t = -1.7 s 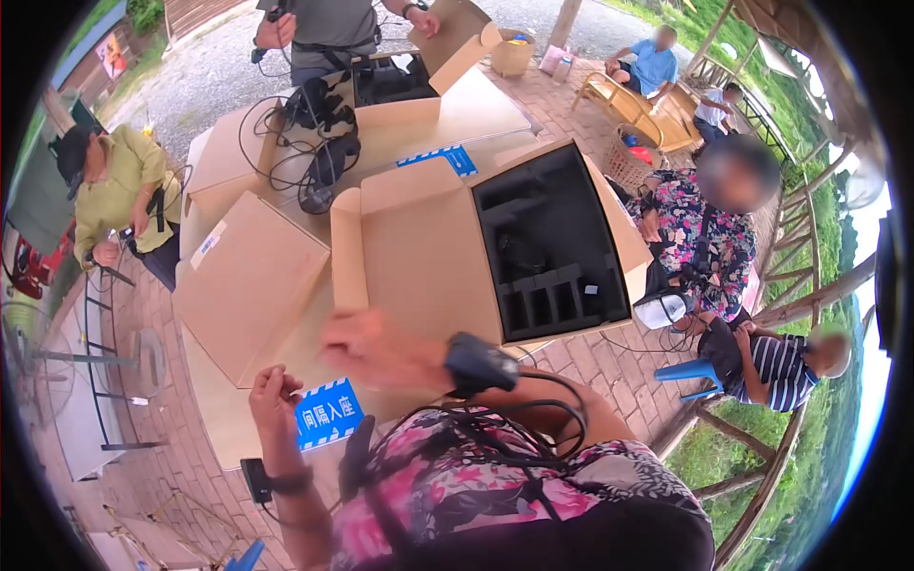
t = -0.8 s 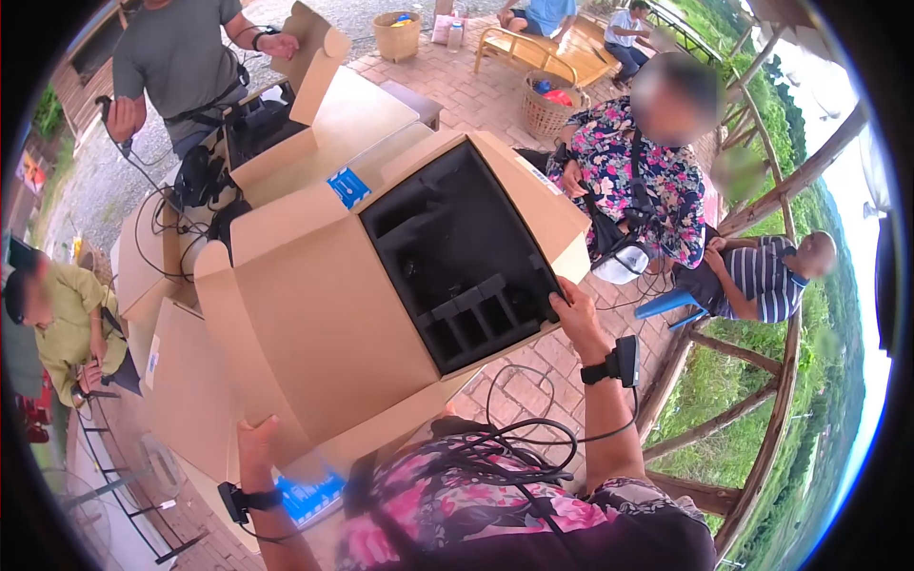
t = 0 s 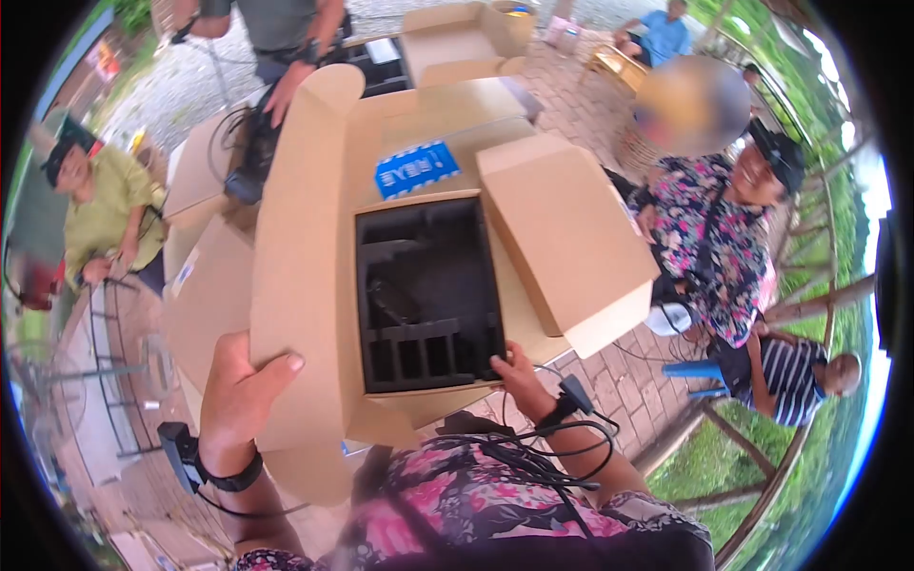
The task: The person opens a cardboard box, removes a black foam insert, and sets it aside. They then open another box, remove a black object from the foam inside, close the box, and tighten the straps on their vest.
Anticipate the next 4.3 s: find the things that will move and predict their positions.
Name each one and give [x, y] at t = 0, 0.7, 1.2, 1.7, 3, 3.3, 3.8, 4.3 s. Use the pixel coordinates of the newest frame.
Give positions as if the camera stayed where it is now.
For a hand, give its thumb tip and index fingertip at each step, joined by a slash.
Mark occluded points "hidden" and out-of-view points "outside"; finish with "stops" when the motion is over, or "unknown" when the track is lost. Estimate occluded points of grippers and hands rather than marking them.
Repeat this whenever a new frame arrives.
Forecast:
cardboard box with black foam insert: [407, 293] [403, 316] [364, 364] [342, 422] [334, 412] [332, 413] [261, 464] [265, 460]
left hand: [295, 360]/[302, 340] [465, 386]/[456, 380] [428, 428]/[426, 418] [334, 444]/[335, 437] [285, 376]/[283, 364] [297, 392]/[292, 385] [347, 440]/[344, 435] [354, 448]/[356, 442]
right hand: [494, 359]/[497, 344] [484, 402]/[489, 378] [446, 425]/[439, 402] [406, 445]/[396, 432] [496, 387]/[496, 388] [514, 389]/[512, 391] [490, 393]/[490, 396] [481, 409]/[483, 415]

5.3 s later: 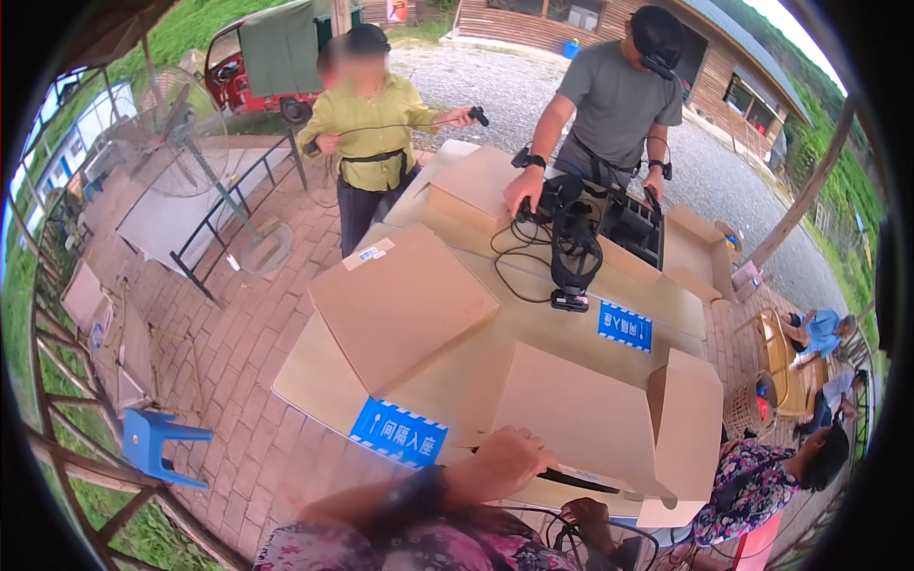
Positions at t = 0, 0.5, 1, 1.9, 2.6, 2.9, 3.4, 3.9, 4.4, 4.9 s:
cardboard box with black foam insert: [574, 421] [568, 423] [581, 431] [609, 376] [636, 333] [642, 328] [627, 356] stops
left hand: [535, 474]/[544, 460] [533, 483]/[543, 469] [540, 478]/[547, 473] [598, 388]/[599, 382] [677, 371]/[675, 369] [693, 357]/[689, 356] [633, 387]/[642, 353] [548, 367]/[546, 345] [356, 355]/[334, 351] [360, 355]/[338, 345]
right hand: [570, 503]/[564, 507] [574, 508]/[568, 512] [566, 513]/[560, 516] [641, 402]/[629, 413] [621, 435]/[610, 437] [616, 445]/[606, 448] [610, 462]/[599, 465] [600, 468]/[589, 471] [525, 396]/[514, 400] [468, 413]/[460, 418]

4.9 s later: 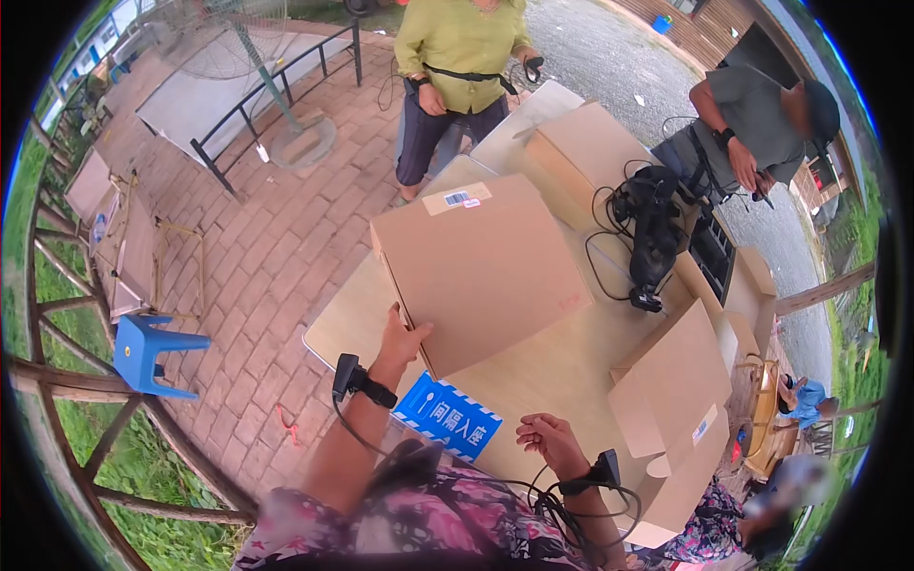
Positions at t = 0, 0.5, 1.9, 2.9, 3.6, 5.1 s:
cardboard box with barcode and red-edged sticker: [480, 271] [484, 281] [523, 345] [504, 376] [509, 372] [553, 366]
left hand: [428, 326]/[398, 302] [443, 348]/[412, 323] [440, 358]/[442, 355] [426, 345]/[434, 343] [432, 375]/[449, 374] [592, 297]/[598, 303]
right hand: [538, 420]/[526, 421] [537, 451]/[527, 451] [488, 454]/[477, 452] [450, 475]/[438, 469] [518, 499]/[507, 486] [592, 502]/[585, 484]

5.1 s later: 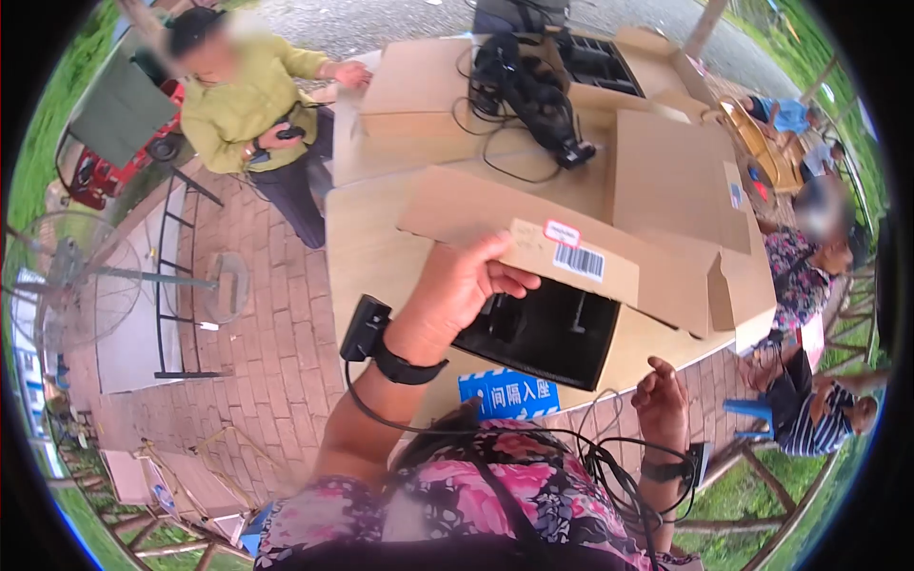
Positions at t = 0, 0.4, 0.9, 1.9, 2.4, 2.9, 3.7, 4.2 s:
cardboard box with barcode and red-edged sticker: [540, 293] [527, 307] [551, 294] [568, 340] [534, 367] [526, 366] [514, 327] [528, 328]
left hand: [501, 235]/[516, 228] [500, 270]/[523, 272] [509, 217]/[526, 217] [492, 295]/[513, 291] [470, 329]/[494, 321] [460, 325]/[481, 312] [491, 196]/[501, 203] [487, 202]/[496, 208]
right hand: [672, 373]/[654, 360] [681, 369]/[663, 360] [687, 386]/[669, 372] [687, 408]/[670, 397] [687, 396]/[670, 380] [685, 384]/[679, 356] [639, 388]/[661, 331] [647, 401]/[670, 345]

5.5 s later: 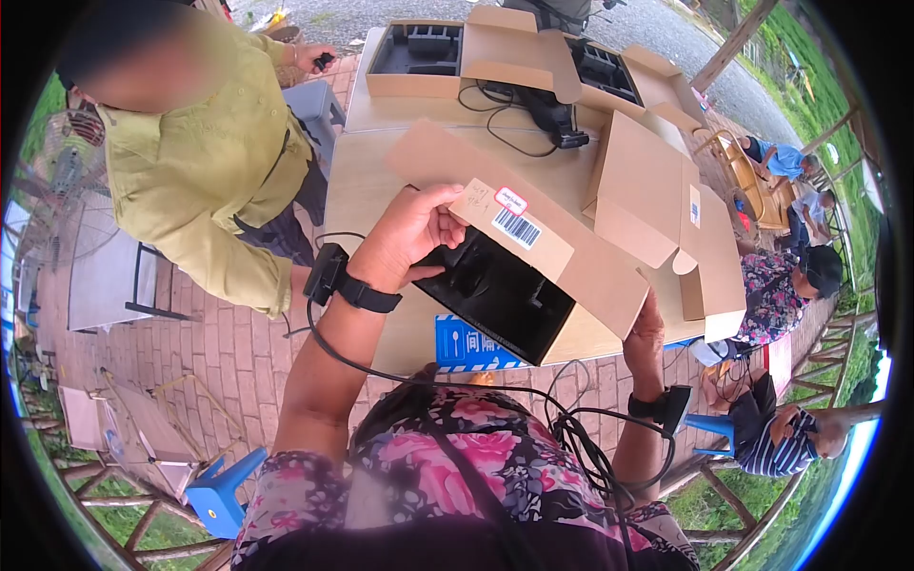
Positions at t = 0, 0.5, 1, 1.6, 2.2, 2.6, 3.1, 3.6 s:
small black object: hidden hidden hidden [496, 272] [475, 293] [483, 275] hidden hidden
left hand: [456, 185]/[465, 195] [484, 234]/[495, 237] [478, 292]/[480, 267] [491, 288]/[484, 276] [487, 275]/[486, 281] [489, 283]/[480, 267] [496, 269]/[497, 257] [496, 265]/[498, 253]
right hand: [616, 315]/[638, 272] [617, 309]/[640, 269] [617, 309]/[640, 267] [627, 305]/[645, 268] [621, 307]/[642, 268] [629, 297]/[645, 258] stops

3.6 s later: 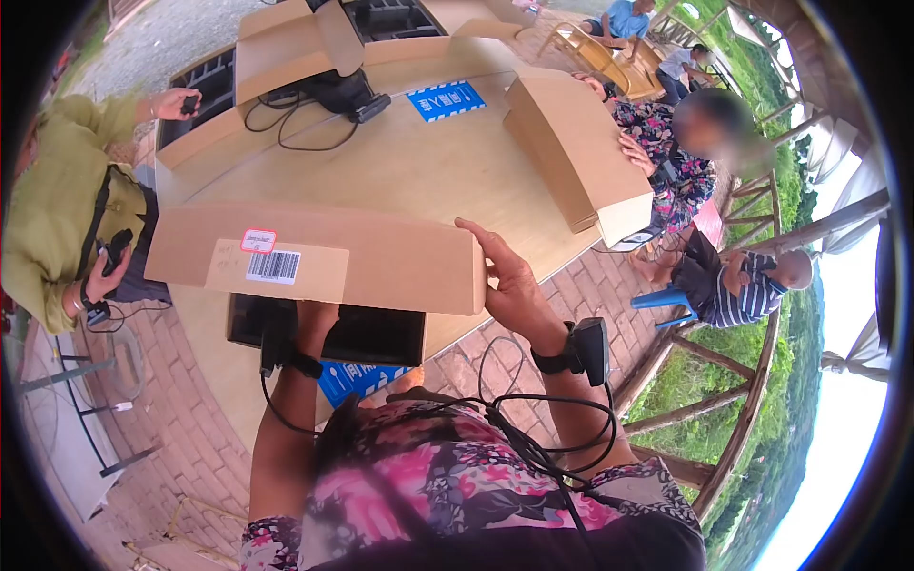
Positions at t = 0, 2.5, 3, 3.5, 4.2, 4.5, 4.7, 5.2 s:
right hand: [470, 279]/[462, 225] [491, 300]/[490, 279] [484, 300]/[481, 280] [492, 308]/[488, 288] stops

